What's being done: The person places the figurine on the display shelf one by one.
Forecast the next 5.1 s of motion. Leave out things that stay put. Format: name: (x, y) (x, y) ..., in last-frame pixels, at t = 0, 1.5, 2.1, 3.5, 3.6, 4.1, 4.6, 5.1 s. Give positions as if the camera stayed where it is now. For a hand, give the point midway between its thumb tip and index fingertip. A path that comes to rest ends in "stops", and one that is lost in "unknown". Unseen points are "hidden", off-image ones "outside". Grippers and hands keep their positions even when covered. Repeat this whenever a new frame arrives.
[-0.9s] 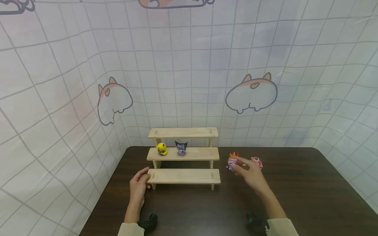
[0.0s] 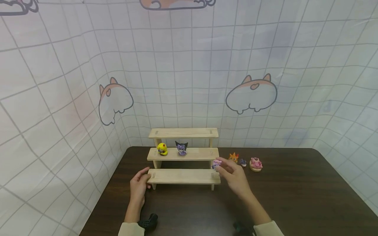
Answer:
white and lilac figurine with pink ears: (217, 165) (206, 149) stops
right hand: (215, 161) (204, 145) (203, 145) (201, 145) (201, 145) (202, 145) (204, 144) (212, 148)

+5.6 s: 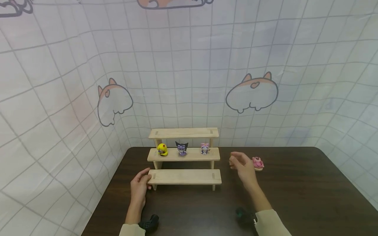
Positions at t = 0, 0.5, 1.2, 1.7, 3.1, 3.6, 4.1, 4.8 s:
right hand: (229, 154) (247, 153) (258, 157) (258, 158) (254, 160) stops

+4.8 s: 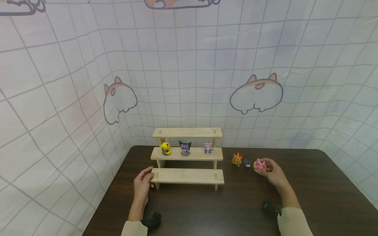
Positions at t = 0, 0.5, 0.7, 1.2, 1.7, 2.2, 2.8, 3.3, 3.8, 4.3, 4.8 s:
pink bear figurine on a round base: (260, 166) (260, 167) (260, 167) (261, 168) (260, 163) (255, 159) (239, 158) (226, 161) (210, 169) (197, 177) (184, 175)
right hand: (257, 163) (257, 164) (257, 164) (257, 165) (257, 160) (251, 156) (236, 156) (223, 160) (208, 167) (195, 173) (183, 173)

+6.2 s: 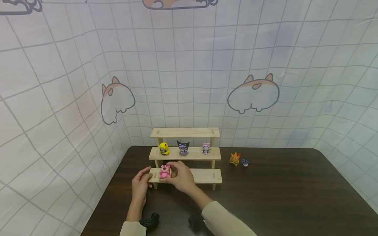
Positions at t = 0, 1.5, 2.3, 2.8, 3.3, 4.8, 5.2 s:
right hand: (165, 170) (164, 169) (167, 169) (174, 173) (187, 173) (230, 158) (243, 154)

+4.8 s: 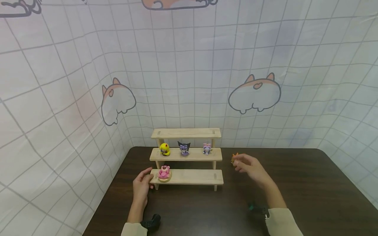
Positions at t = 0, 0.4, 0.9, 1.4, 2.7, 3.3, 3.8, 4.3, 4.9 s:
right hand: (231, 159) (245, 154) (249, 157) (245, 159) stops

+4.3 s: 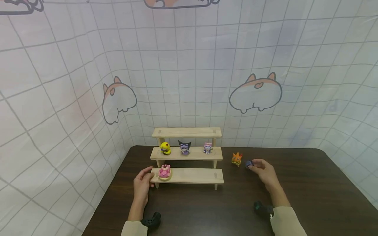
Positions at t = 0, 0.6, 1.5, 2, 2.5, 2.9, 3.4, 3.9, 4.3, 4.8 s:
small dark blue figurine: (249, 165) (250, 163) (245, 156) (238, 155) (231, 155) (224, 157) (214, 163) (204, 169) (198, 173) (193, 173)
right hand: (247, 161) (247, 159) (242, 152) (235, 151) (228, 152) (222, 154) (211, 159) (202, 165) (197, 169) (191, 169)

